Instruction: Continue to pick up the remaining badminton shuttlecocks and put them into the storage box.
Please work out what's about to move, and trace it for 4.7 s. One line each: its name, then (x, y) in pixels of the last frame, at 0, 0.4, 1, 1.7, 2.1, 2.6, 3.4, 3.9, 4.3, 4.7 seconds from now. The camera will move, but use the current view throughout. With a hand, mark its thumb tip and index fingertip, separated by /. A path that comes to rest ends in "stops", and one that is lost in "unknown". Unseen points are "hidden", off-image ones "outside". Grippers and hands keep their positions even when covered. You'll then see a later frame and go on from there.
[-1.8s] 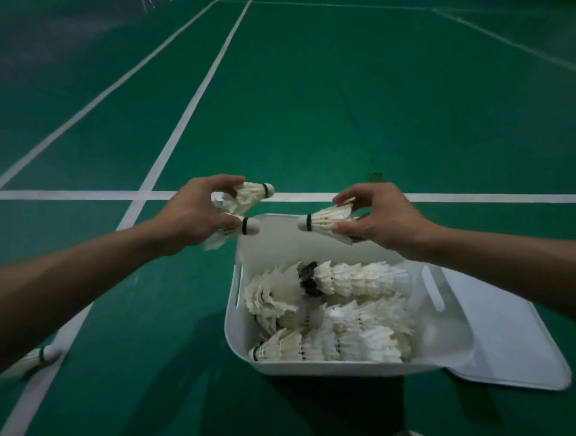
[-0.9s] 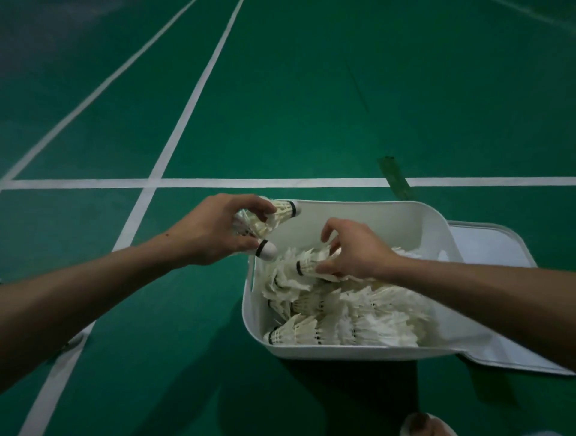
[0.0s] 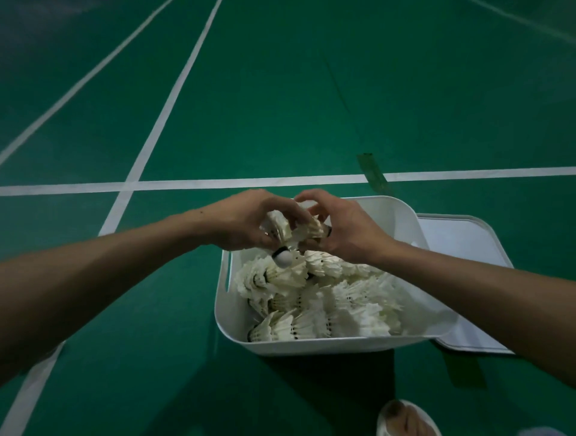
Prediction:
white feather shuttlecock: (308, 230) (325, 251) (298, 272) (308, 272) hidden hidden hidden hidden hidden hidden
white feather shuttlecock: (280, 243) (262, 235) (270, 234) (348, 244) (333, 259) (330, 272) (311, 272) hidden hidden hidden
row of nested white shuttlecocks: (268, 276) (268, 276) (268, 276) (268, 276) (291, 274) (296, 275) (286, 274) stops
left hand: (282, 248)/(311, 222) (261, 242)/(271, 215) (270, 245)/(274, 205) (306, 260)/(308, 220) (309, 273)/(310, 255) (313, 289)/(320, 260) (302, 266)/(296, 226) (163, 243)/(151, 218) (64, 301)/(54, 285) outside
right hand: (297, 246)/(294, 197) (317, 265)/(314, 227) (296, 287)/(301, 249) (337, 251)/(338, 210) (318, 266)/(335, 244) (327, 292)/(335, 259) (306, 256)/(314, 227) (163, 250)/(168, 218) (84, 289)/(92, 260) outside

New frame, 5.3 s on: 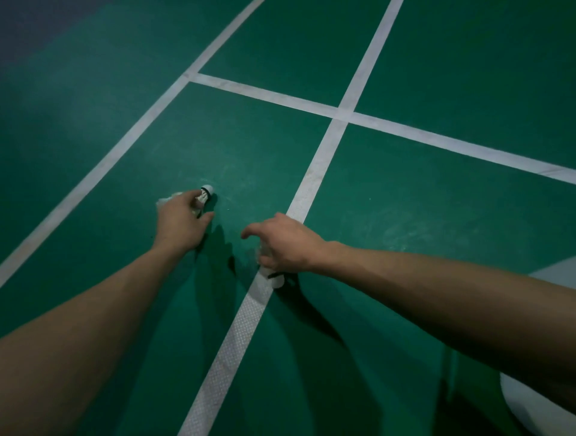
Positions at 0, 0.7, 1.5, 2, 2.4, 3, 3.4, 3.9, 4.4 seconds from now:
white feather shuttlecock: (270, 267) (365, 222) outside outside outside outside outside hidden hidden
white feather shuttlecock: (199, 199) (312, 214) outside outside outside outside outside outside outside
white feather shuttlecock: (176, 203) (304, 215) hidden outside outside outside outside outside outside
left hand: (210, 212)/(199, 191) (300, 218)/(302, 176) outside outside outside outside outside outside outside
right hand: (258, 250)/(240, 229) (375, 212)/(363, 210) outside outside outside outside outside outside outside

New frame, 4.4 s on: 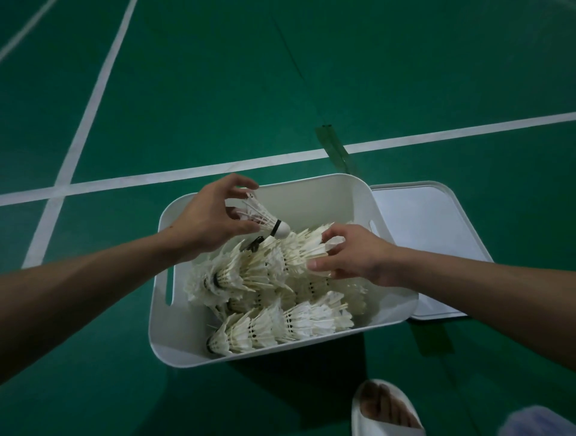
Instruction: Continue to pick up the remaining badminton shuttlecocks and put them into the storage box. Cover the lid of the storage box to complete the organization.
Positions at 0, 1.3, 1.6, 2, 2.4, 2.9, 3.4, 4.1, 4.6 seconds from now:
white feather shuttlecock: (311, 250) (311, 247) (308, 248) (304, 248) (297, 248) hidden hidden hidden hidden
white feather shuttlecock: (262, 218) (333, 212) (333, 214) (335, 209) (326, 242) (322, 249) (326, 267) hidden hidden
row of nested white shuttlecocks: (258, 267) (258, 267) (264, 270) (267, 262) (275, 257) (276, 258) (285, 269) (267, 265) (267, 265)
left hand: (263, 227)/(260, 186) (287, 303)/(322, 253) (289, 287)/(340, 246) (275, 279)/(317, 225) (277, 274)/(315, 217) (273, 268)/(277, 228) (285, 279)/(300, 238) (388, 200)/(386, 163) (416, 204)/(414, 179)
right hand: (309, 271)/(316, 248) (319, 213)/(331, 182) (320, 215)/(331, 183) (326, 215)/(328, 178) (316, 247)/(323, 232) (329, 268)/(320, 222) (332, 284)/(334, 258) (412, 224)/(432, 205) (446, 272)/(476, 267)

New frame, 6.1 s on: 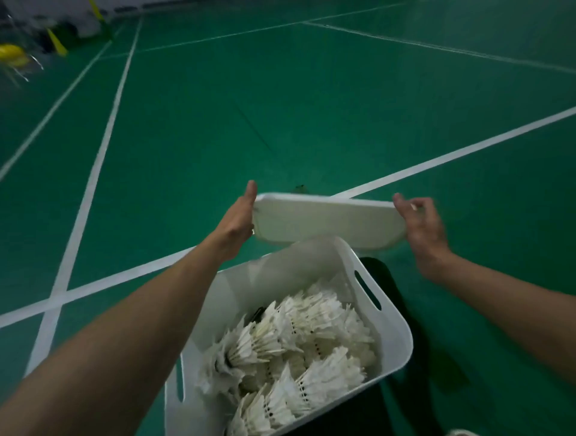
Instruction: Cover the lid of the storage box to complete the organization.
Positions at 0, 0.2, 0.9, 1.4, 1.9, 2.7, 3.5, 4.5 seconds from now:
white plastic box lid: (328, 220) (314, 229) (282, 233) (274, 276) (277, 312) (284, 325) (282, 328) (283, 331)
left hand: (254, 184)/(270, 204) (249, 231)/(243, 237) (215, 277)/(198, 244) (183, 320)/(159, 290) (179, 355)/(157, 327) (184, 361)/(165, 322) (246, 343)/(217, 291) (223, 336)/(197, 294)
right hand: (391, 193)/(400, 207) (381, 209)/(386, 228) (346, 231)/(362, 211) (338, 245)/(355, 221) (345, 279)/(351, 252) (346, 280)/(366, 266) (308, 306)/(311, 254) (302, 301)/(306, 247)

